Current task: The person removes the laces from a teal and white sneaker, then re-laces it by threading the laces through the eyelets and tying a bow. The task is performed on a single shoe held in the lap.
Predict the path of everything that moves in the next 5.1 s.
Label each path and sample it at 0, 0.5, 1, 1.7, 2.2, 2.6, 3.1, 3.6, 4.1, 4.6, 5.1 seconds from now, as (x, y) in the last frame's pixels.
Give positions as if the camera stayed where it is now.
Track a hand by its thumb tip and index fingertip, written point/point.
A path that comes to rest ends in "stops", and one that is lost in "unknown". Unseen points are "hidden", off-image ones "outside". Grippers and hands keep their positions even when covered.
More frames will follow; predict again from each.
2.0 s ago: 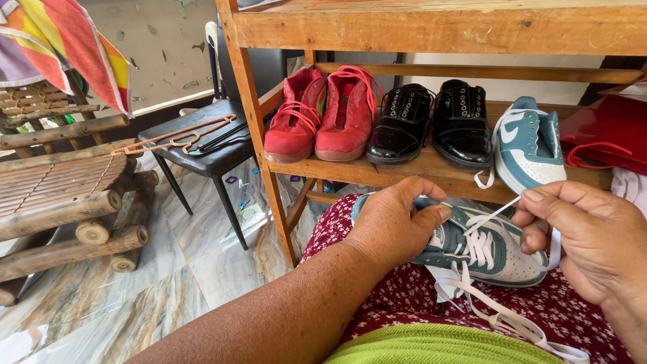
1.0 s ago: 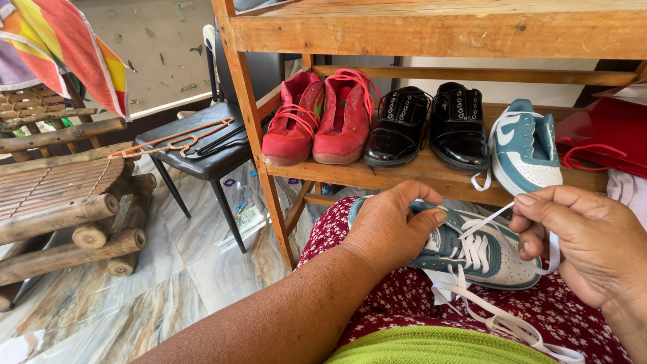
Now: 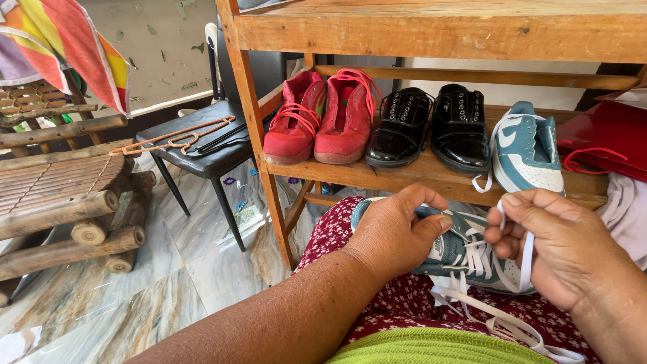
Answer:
left hand: (449, 226)/(439, 212) (448, 228)/(439, 213) (446, 228)/(437, 213) (446, 228)/(437, 213) (446, 228)/(438, 213) (447, 229)/(439, 212) (447, 225)/(439, 211) (447, 223)/(438, 210) (449, 228)/(437, 204) (448, 223)/(436, 203) (449, 209)/(433, 201)
right hand: (512, 200)/(501, 210) (631, 183)/(623, 187) (542, 223)/(544, 217) (512, 255)/(520, 260) (510, 224)/(512, 229) (508, 227)/(511, 231) (517, 225)/(519, 229) (546, 223)/(541, 228) (516, 198)/(495, 202) (642, 173)/(625, 182) (529, 225)/(525, 208)

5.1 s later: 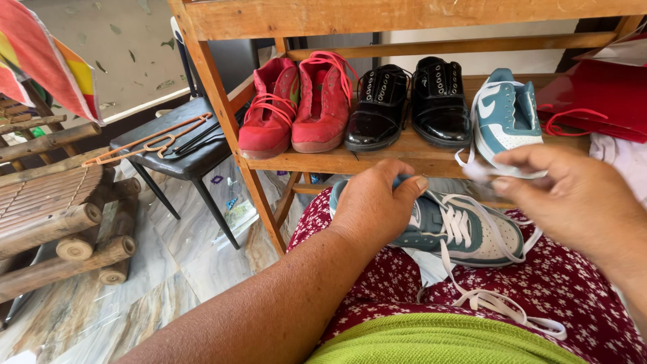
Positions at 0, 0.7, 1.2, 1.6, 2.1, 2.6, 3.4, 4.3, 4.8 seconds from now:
teal and white sneaker: (435, 225) (431, 222) (429, 221) (429, 222) (426, 219) (430, 220) (440, 223) (437, 205) (413, 187)
white shoelace: (459, 221) (449, 226) (453, 222) (453, 225) (452, 216) (453, 222) (462, 214) (448, 198) (444, 179)
left hand: (424, 183)/(408, 176) (425, 177)/(408, 173) (420, 186)/(402, 175) (421, 187)/(404, 175) (413, 183)/(397, 173) (417, 181)/(400, 172) (420, 197)/(412, 175) (428, 195)/(408, 187) (393, 167)/(370, 170)
right hand: (506, 190)/(502, 173) (453, 225)/(450, 226) (474, 214)/(459, 211) (480, 230)/(469, 225) (492, 217)/(473, 221) (480, 216)/(462, 216) (627, 221)/(604, 221) (442, 207)/(458, 202) (605, 184)/(593, 188)

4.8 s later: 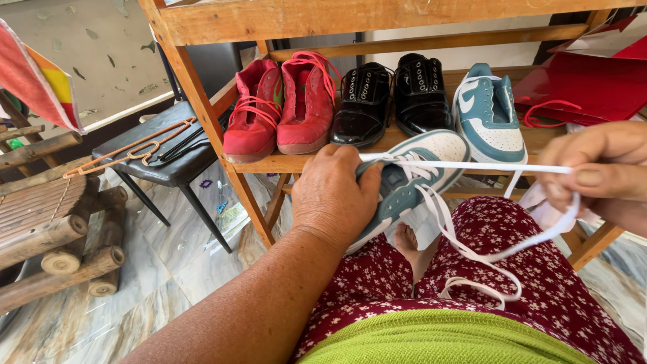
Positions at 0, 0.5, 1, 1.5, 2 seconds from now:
teal and white sneaker: (398, 186) (407, 187) (414, 196) (404, 185) (408, 189)
white shoelace: (429, 177) (431, 189) (436, 192) (437, 188) (425, 188)
left hand: (378, 167)/(356, 171) (391, 175)/(368, 176) (399, 182)/(378, 176) (384, 174)/(361, 176) (388, 179)/(366, 178)
right hand: (581, 177)/(570, 181) (439, 189)/(440, 184) (446, 190)/(456, 193) (503, 225)/(506, 221) (431, 203)/(424, 188)

